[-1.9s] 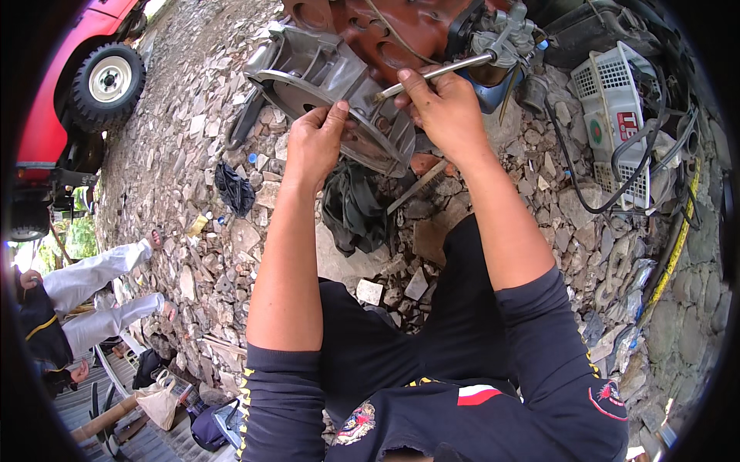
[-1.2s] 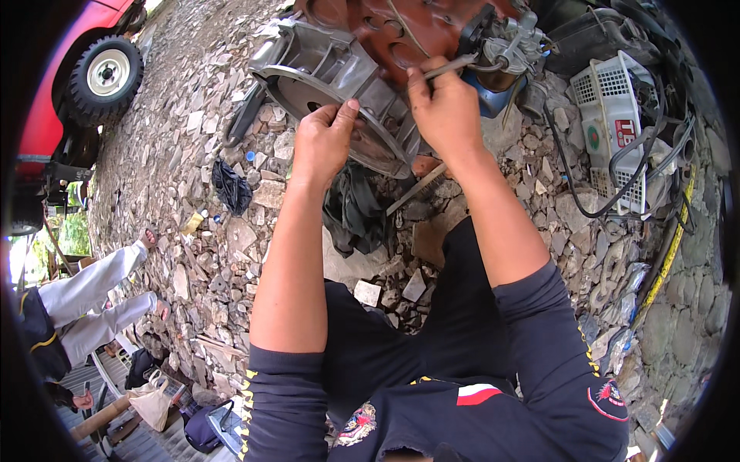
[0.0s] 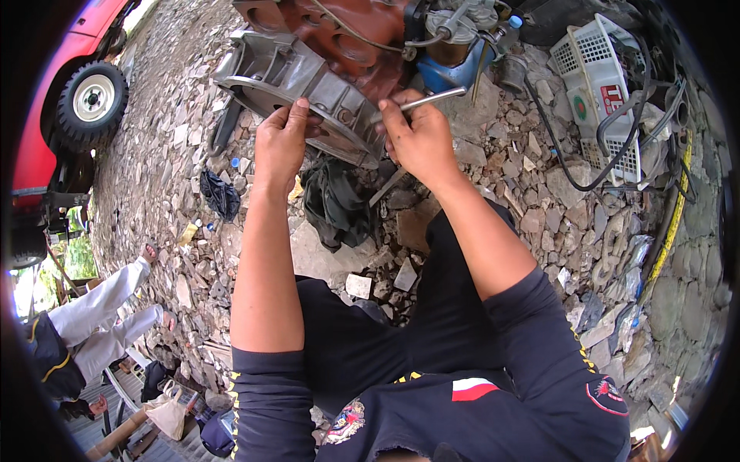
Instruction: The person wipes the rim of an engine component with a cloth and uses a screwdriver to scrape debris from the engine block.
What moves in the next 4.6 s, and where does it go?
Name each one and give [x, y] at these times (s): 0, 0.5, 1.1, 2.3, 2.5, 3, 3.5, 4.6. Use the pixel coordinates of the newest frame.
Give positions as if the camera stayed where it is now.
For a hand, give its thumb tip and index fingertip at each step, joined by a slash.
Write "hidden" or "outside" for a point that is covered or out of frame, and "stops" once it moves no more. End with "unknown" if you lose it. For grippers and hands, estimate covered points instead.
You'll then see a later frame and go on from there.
thin silver metal scraping tool: [421, 103] [412, 116] [411, 98] [411, 111] [395, 91] [402, 95] [411, 117] [414, 118]
left hand: [305, 98]/[313, 110] [304, 99]/[311, 111] [305, 98]/[311, 107] [304, 99]/[312, 110] [304, 98]/[311, 110] [307, 96]/[313, 109] [303, 99]/[309, 109] [291, 101]/[296, 120]
right hand: [380, 101]/[384, 110] [377, 120]/[377, 118] [374, 112]/[377, 107] [377, 116]/[376, 121] [366, 109]/[372, 112] [372, 110]/[371, 106] [381, 125]/[376, 123] [382, 116]/[371, 105]

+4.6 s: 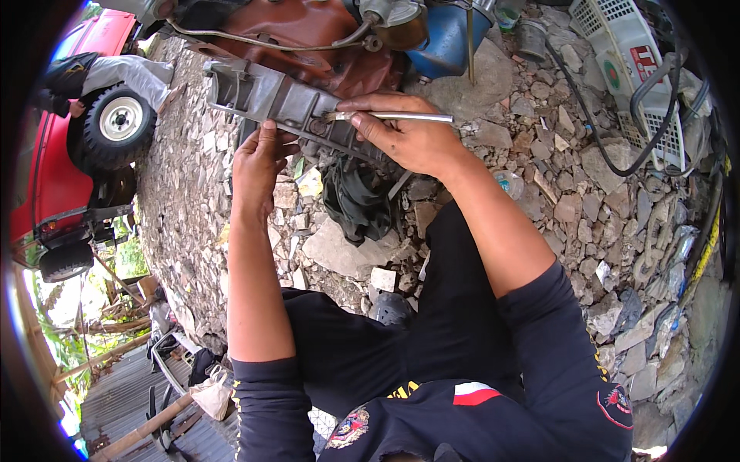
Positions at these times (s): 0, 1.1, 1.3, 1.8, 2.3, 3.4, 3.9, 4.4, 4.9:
thin silver metal scraping tool: [390, 115] [387, 92] [377, 100] [371, 81] [374, 76] [390, 82] [417, 95] [380, 135] [378, 121]
left hand: [269, 118]/[284, 132] [272, 115]/[288, 125] [272, 117]/[287, 127] [274, 114]/[290, 124] [276, 116]/[291, 125] [275, 114]/[292, 122] [277, 113]/[293, 123] [279, 112]/[296, 120] [288, 106]/[305, 117]
right hand: [352, 121]/[341, 109] [347, 97]/[343, 95] [339, 105]/[335, 104] [333, 97]/[325, 96] [332, 97]/[327, 96] [353, 94]/[348, 90] [384, 103]/[379, 99] [348, 146]/[337, 140] [351, 147]/[344, 140]

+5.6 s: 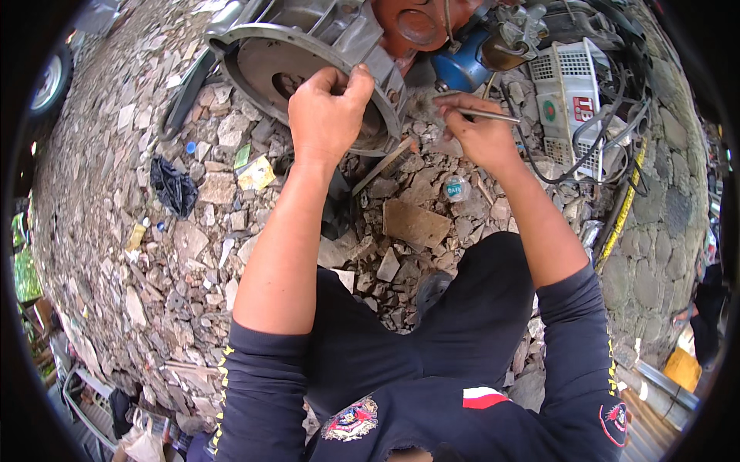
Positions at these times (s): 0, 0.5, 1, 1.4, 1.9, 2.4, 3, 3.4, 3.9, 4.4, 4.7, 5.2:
thin silver metal scraping tool: [476, 113] [465, 104] [423, 116] [411, 133] [405, 163] [389, 149] [409, 144] [409, 134] [405, 133] [401, 123] [411, 118] [403, 118]
left hand: [363, 69]/[349, 95] [346, 69]/[341, 98] [307, 82]/[302, 110] [290, 79]/[285, 110] [264, 102]/[233, 118] [198, 145]/[172, 129] [269, 71]/[262, 74] [236, 125]/[210, 127] [221, 140]/[183, 117] [216, 148]/[180, 121] [213, 138]/[185, 129] [219, 140]/[179, 123]
right hand: [442, 109]/[433, 99] [437, 102]/[424, 101] [403, 123]/[388, 121] [391, 131]/[383, 134] [389, 155]/[379, 153] [372, 155]/[367, 152] [394, 128]/[388, 124] [393, 121]/[384, 118] [385, 120]/[377, 117] [382, 112]/[377, 110] [392, 104]/[385, 101] [382, 104]/[376, 100]

